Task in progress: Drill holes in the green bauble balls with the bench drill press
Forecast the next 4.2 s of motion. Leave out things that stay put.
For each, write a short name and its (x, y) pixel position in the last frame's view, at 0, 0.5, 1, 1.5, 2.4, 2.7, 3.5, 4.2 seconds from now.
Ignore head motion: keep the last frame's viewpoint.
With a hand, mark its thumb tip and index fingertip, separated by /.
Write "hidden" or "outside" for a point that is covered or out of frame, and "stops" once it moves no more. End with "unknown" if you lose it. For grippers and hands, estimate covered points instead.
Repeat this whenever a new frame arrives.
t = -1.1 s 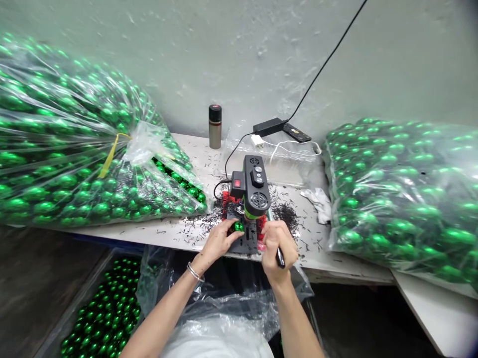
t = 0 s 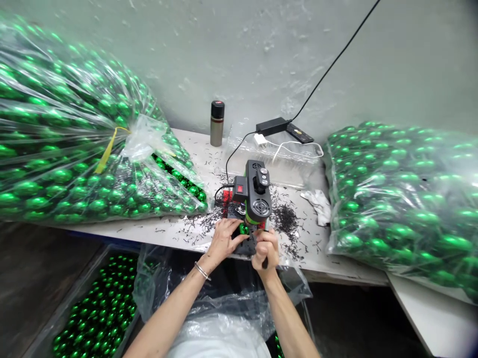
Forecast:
drill press lever with black grip: (265, 261) (292, 256) (285, 259) (283, 259) (284, 260) (283, 261) (270, 264) (291, 258)
green bauble ball: (244, 229) (239, 249) hidden hidden hidden hidden hidden hidden
green bauble ball: hidden hidden hidden (196, 190) (242, 227) (244, 229) (244, 229) (245, 250)
left hand: (248, 235)/(245, 224) (245, 261)/(238, 232) (195, 195)/(194, 187) (203, 190)/(201, 182) (243, 231)/(241, 221) (244, 233)/(242, 223) (247, 234)/(244, 224) (244, 257)/(235, 226)
right hand: (264, 248)/(257, 252) (281, 229)/(275, 246) (277, 235)/(271, 252) (276, 236)/(269, 251) (275, 236)/(267, 250) (274, 238)/(267, 251) (267, 249)/(259, 252) (282, 230)/(274, 249)

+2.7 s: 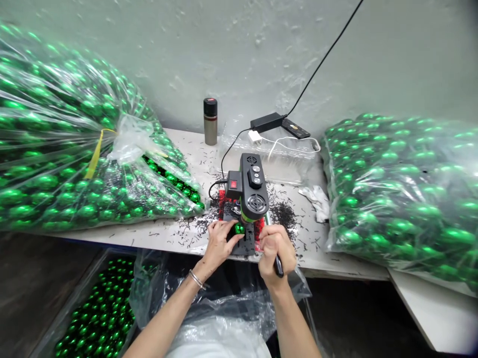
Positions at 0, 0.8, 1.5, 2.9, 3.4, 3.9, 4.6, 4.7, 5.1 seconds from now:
drill press lever with black grip: (277, 263) (265, 265) (284, 260) (278, 260) (288, 254) (280, 264) (260, 261) (265, 263) (283, 258)
green bauble ball: (240, 229) (240, 229) (241, 251) hidden hidden hidden hidden hidden hidden
green bauble ball: hidden hidden hidden (227, 222) (239, 227) (240, 229) (240, 230) (241, 228) (237, 257)
left hand: (240, 233)/(238, 223) (243, 234)/(240, 223) (240, 258)/(230, 227) (230, 220)/(225, 215) (241, 232)/(238, 222) (243, 234)/(240, 224) (243, 235)/(241, 224) (244, 234)/(241, 223) (243, 267)/(239, 237)
right hand: (267, 238)/(261, 252) (262, 250)/(254, 253) (275, 230)/(268, 250) (269, 236)/(263, 254) (277, 226)/(268, 245) (269, 238)/(261, 251) (257, 249)/(251, 253) (263, 249)/(255, 254) (274, 230)/(267, 248)

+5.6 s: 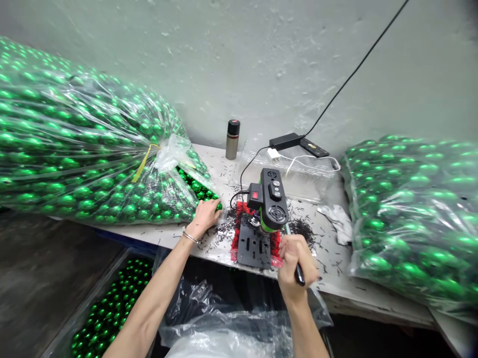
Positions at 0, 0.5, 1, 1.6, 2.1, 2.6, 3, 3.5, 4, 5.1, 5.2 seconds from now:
drill press lever with black grip: (298, 271) (297, 271) (296, 272) (291, 277) (284, 277) (310, 260) (301, 269) (299, 269) (298, 272) (284, 277) (284, 278)
green bauble ball: (219, 206) (229, 226) (253, 238) (258, 240) (257, 239) (252, 249) (225, 307) hidden hidden hidden hidden
green bauble ball: hidden hidden hidden hidden hidden hidden hidden (214, 199) (246, 238) (258, 238) (258, 238)
left hand: (221, 211)/(223, 205) (231, 225)/(232, 221) (254, 243)/(253, 232) (260, 247)/(257, 235) (260, 248)/(257, 235) (259, 257)/(256, 242) (216, 206)/(220, 205) (222, 200)/(221, 194) (252, 241)/(250, 232) (260, 247)/(257, 235) (260, 247)/(257, 235)
right hand: (289, 246)/(282, 262) (288, 246)/(282, 262) (287, 247)/(281, 264) (284, 254)/(276, 263) (282, 261)/(272, 263) (297, 234)/(292, 256) (291, 242)/(285, 260) (291, 245)/(284, 263) (290, 245)/(282, 262) (282, 261)/(272, 265) (283, 261)/(272, 265)

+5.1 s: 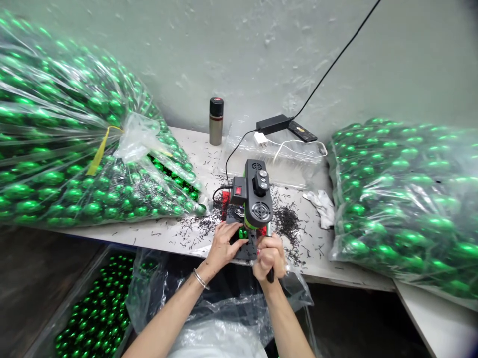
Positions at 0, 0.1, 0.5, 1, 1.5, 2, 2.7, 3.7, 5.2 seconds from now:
drill press lever with black grip: (270, 271) (270, 272) (278, 271) (285, 264) (281, 266) (282, 268) (282, 268) (269, 270) (285, 258)
green bauble ball: (243, 233) (243, 233) (241, 237) (214, 310) hidden hidden hidden hidden hidden
green bauble ball: hidden hidden hidden hidden (200, 194) (225, 228) (239, 230) (243, 232) hidden
left hand: (247, 238)/(244, 226) (247, 238)/(244, 226) (247, 236)/(244, 225) (208, 216)/(215, 206) (206, 195)/(205, 190) (227, 228)/(226, 217) (242, 234)/(241, 222) (247, 238)/(243, 226) (210, 215)/(206, 202)
right hand: (268, 255)/(258, 259) (268, 255)/(258, 259) (274, 249)/(266, 260) (275, 241)/(267, 259) (273, 244)/(266, 261) (273, 244)/(266, 261) (273, 243)/(267, 260) (266, 254)/(256, 257) (266, 243)/(272, 237)

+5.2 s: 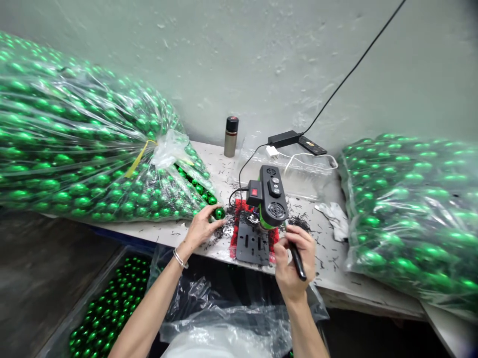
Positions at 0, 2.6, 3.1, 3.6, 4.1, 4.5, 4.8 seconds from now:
drill press lever with black grip: (297, 260) (300, 251) (300, 251) (302, 264) (282, 279) (281, 277) (307, 269)
green bauble ball: (219, 213) (211, 211) (249, 233) (254, 238) (255, 238) (255, 238) (252, 256)
left hand: (225, 219)/(221, 207) (211, 209)/(214, 204) (252, 238)/(250, 227) (259, 243)/(257, 233) (259, 245)/(256, 233) (260, 243)/(257, 233) (255, 269)/(251, 241)
right hand: (278, 243)/(284, 237) (304, 301)/(301, 284) (285, 258)/(303, 237) (289, 249)/(282, 244) (279, 261)/(270, 265) (281, 259)/(271, 265) (295, 242)/(286, 259)

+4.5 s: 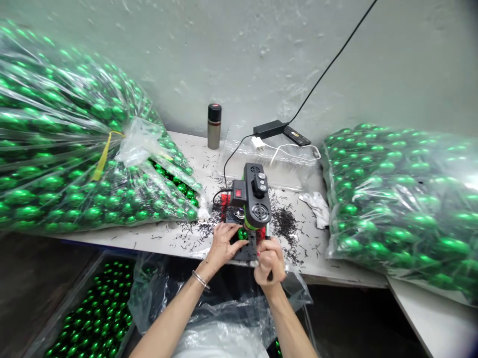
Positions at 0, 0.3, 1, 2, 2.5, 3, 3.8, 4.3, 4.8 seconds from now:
drill press lever with black grip: (269, 272) (294, 265) (283, 267) (286, 270) (269, 273) (297, 255) (285, 265) (283, 267) (282, 271)
green bauble ball: (243, 234) (240, 253) hidden hidden hidden hidden hidden hidden hidden
green bauble ball: hidden hidden (200, 202) (242, 234) (243, 234) (237, 240) hidden hidden hidden
green bauble ball: hidden hidden hidden hidden hidden hidden (194, 196) (235, 236) (237, 234)
left hand: (248, 239)/(245, 228) (243, 265)/(238, 238) (205, 208)/(206, 197) (245, 238)/(242, 227) (245, 239)/(243, 228) (240, 250)/(238, 235) (200, 199)/(199, 191) (240, 239)/(239, 229) (245, 240)/(240, 229)
right hand: (269, 257)/(259, 263) (283, 241)/(274, 259) (275, 247)/(267, 263) (278, 245)/(270, 259) (268, 259)/(258, 261) (284, 236)/(277, 255) (277, 243)/(270, 261) (276, 246)/(268, 262) (275, 247)/(267, 261)

